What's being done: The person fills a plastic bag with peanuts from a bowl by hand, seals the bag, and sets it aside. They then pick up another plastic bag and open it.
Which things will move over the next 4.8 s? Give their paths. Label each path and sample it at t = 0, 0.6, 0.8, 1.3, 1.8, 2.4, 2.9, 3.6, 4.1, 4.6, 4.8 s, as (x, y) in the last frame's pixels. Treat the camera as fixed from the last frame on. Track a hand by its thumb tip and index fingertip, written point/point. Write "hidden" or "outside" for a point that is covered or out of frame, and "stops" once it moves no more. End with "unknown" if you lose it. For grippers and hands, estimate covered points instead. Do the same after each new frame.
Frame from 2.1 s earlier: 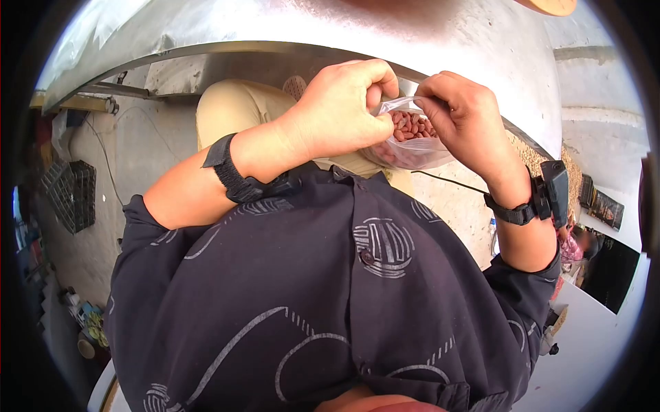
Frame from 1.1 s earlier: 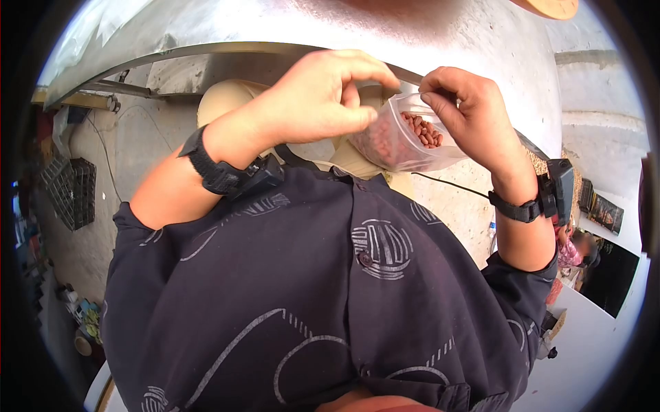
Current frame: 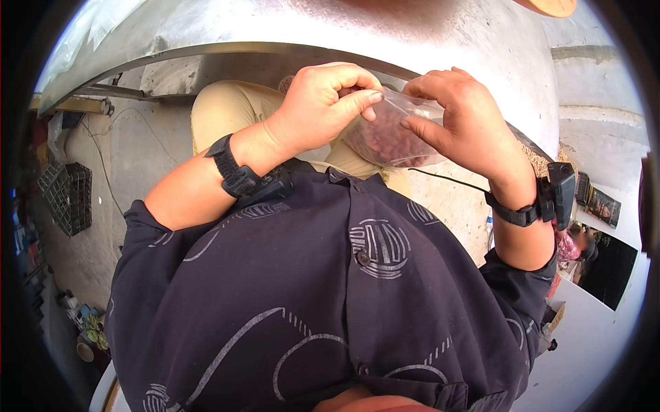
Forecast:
clear zip bag full of peanuts: (397, 132) (395, 138) (391, 138) (388, 139) (396, 132) (411, 133) (417, 136) (440, 162) (412, 143) (415, 136) (415, 137)
left hand: (376, 97)/(379, 94) (380, 103)/(383, 99) (369, 98)/(372, 96) (369, 95)/(369, 93) (363, 93)/(363, 95) (360, 94)/(359, 96) (370, 97)/(369, 97) (439, 137)/(434, 126) (384, 105)/(381, 98) (366, 97)/(365, 94) (382, 107)/(379, 109)
right hand: (412, 116)/(416, 95) (396, 101)/(406, 99) (400, 100)/(406, 101) (397, 99)/(399, 96) (440, 117)/(440, 116) (479, 137)/(480, 136) (479, 152)/(478, 131) (453, 145)/(457, 140) (459, 145)/(465, 146) (465, 145)/(468, 144) (458, 146)/(464, 131)

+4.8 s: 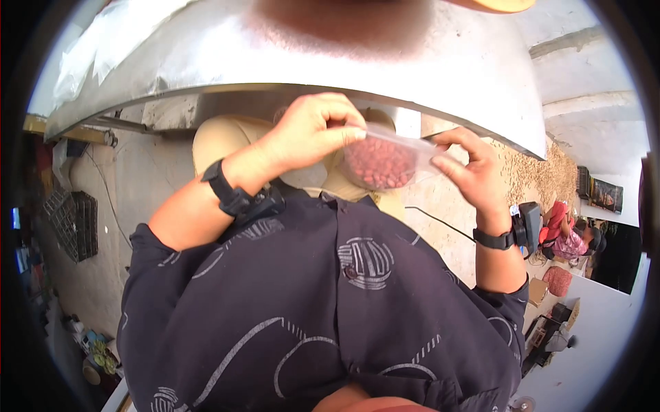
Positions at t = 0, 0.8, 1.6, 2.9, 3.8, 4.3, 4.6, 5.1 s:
clear zip bag full of peanuts: (384, 158) (481, 189) (498, 62) (505, 50) (516, 41) stops
clear plastic zip bag: hidden (71, 54) (71, 54) (71, 54) (71, 54) (82, 40) (85, 24) (144, 52)
left hand: (358, 133)/(357, 135) (373, 230)/(408, 132) (285, 158)/(294, 129) (160, 7)/(161, 1) (118, 8)/(117, 2) (80, 59)/(77, 59) unknown
right hand: (434, 160)/(438, 145) (558, 174)/(554, 180) (537, 23)/(535, 24) (513, 38)/(510, 23) (436, 105)/(429, 91) (407, 113)/(398, 99) (403, 116)/(393, 104) (332, 90)/outside

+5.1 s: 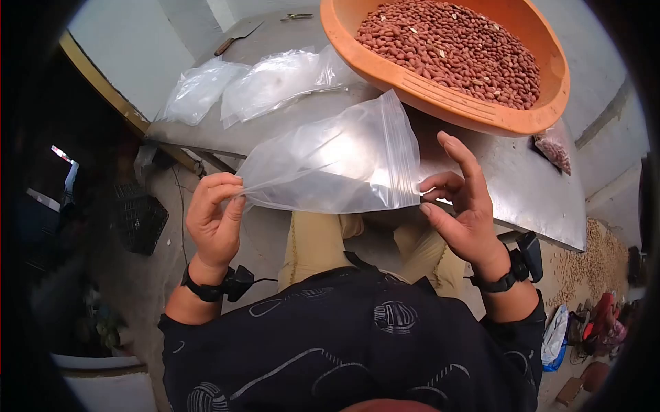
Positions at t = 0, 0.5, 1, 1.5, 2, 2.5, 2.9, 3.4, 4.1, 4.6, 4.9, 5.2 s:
clear plastic zip bag: (335, 160) (425, 271) (395, 265) (380, 258) (250, 225) (354, 131) (350, 122) (308, 109) (375, 124) (391, 133) (378, 131) (312, 118)
left hand: (242, 195)/(241, 189) (352, 267)/(358, 248) (393, 227)/(403, 226) (351, 225)/(363, 195) (253, 128)/(282, 121) (357, 126)/(368, 119) (360, 125)/(367, 119) (361, 128)/(368, 121) (366, 133)/(371, 129) (366, 136)/(370, 133) (368, 137)/(375, 132) (372, 135)/(375, 132)
right hand: (427, 208)/(445, 145) (457, 232)/(450, 227) (404, 248)/(398, 245) (432, 243)/(426, 237) (369, 185)/(361, 178) (468, 103)/(460, 89) (454, 32)/(445, 25) (438, 50)/(436, 46) (510, 63)/(505, 63) (507, 81)/(499, 74) (499, 81)/(493, 82) (494, 87)/(496, 91)

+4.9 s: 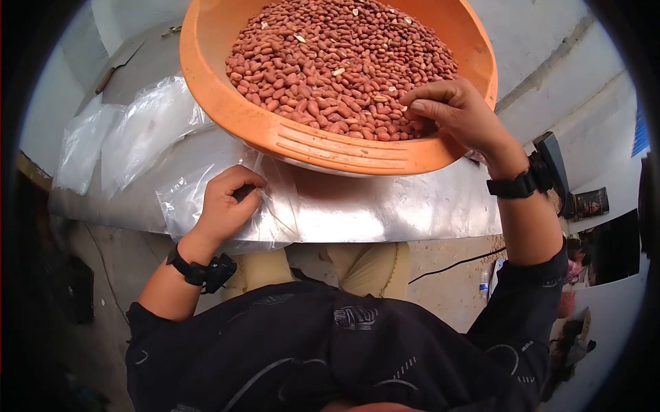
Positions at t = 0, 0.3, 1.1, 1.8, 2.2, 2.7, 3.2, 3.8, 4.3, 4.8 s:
clear plastic zip bag: (258, 214) (196, 203) (256, 208) (271, 209) (263, 239) (230, 277) (191, 299) (169, 211) (163, 185) (179, 176)
left hand: (253, 193)/(260, 185) (257, 192)/(259, 187) (263, 183)/(262, 158) (259, 174)/(257, 182) (242, 196)/(245, 213) (194, 217)/(206, 230) (135, 196)/(161, 224) (112, 113)/(124, 138) (91, 118)/(99, 131) (151, 125)/(156, 133)
right hand: (413, 104)/(404, 104) (405, 109)/(407, 112) (277, 109)/(246, 96) (357, 97)/(348, 90) (291, 63)/(283, 64) (199, 231)/(199, 231) (233, 224)/(226, 219) (183, 125)/(189, 112) (189, 147)/(197, 131) (191, 148)/(191, 132)

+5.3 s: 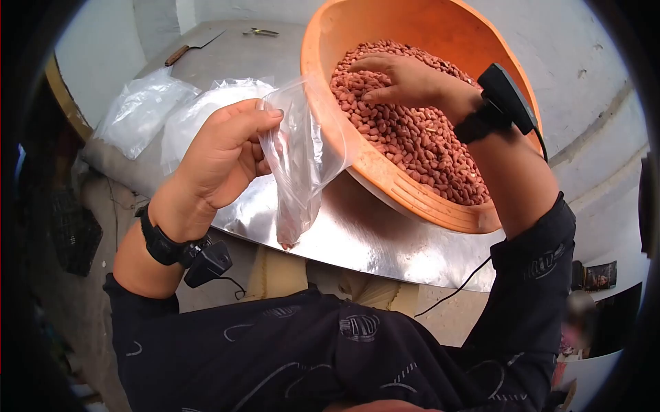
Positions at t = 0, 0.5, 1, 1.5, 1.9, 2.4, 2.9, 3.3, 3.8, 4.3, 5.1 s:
clear plastic zip bag: (301, 160) (327, 169) (353, 190) (340, 200) (320, 179) (318, 154) (322, 148) (323, 160) (320, 177) (331, 162) (332, 162)
left hand: (272, 110)/(280, 118) (291, 116)/(305, 130) (319, 116)/(335, 131) (305, 122)/(313, 136) (289, 101)/(289, 125) (267, 96)/(254, 122) (267, 99)/(263, 125) (272, 104)/(271, 130) (283, 105)/(286, 128) (284, 102)/(285, 129) (293, 105)/(295, 129)
right hand: (368, 98)/(353, 68) (414, 114)/(404, 107) (323, 62)/(314, 64) (319, 136)/(313, 133) (389, 158)/(338, 138) (386, 74)/(373, 57) (403, 141)/(402, 101) (413, 117)/(413, 111) (302, 118)/(307, 118) (414, 85)/(410, 82) (398, 121)/(400, 116)

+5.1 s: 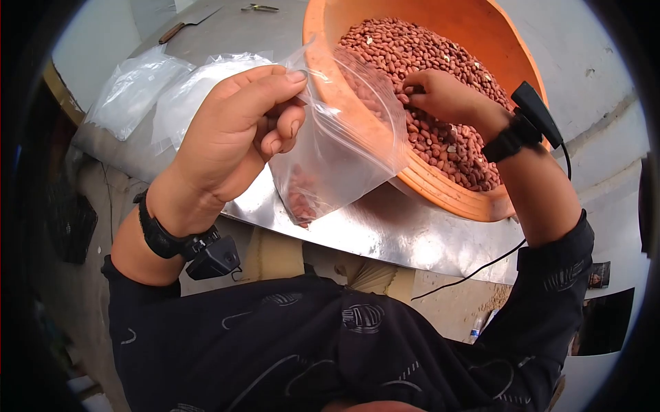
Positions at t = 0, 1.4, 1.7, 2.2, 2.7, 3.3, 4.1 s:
clear plastic zip bag: (338, 139) (336, 140) (338, 141) (337, 149) (329, 159) (339, 139) (336, 147)
left hand: (295, 72)/(296, 99) (281, 72)/(287, 96) (292, 73)/(298, 98) (299, 76)/(302, 101) (293, 74)/(289, 104) (288, 81)/(296, 105) (291, 83)/(293, 110)
right hand: (406, 100)/(407, 94) (463, 165)/(469, 141) (412, 129)/(409, 114) (381, 32)/(376, 40) (347, 53)/(346, 62) (449, 134)/(453, 119) (375, 18)/(378, 36)

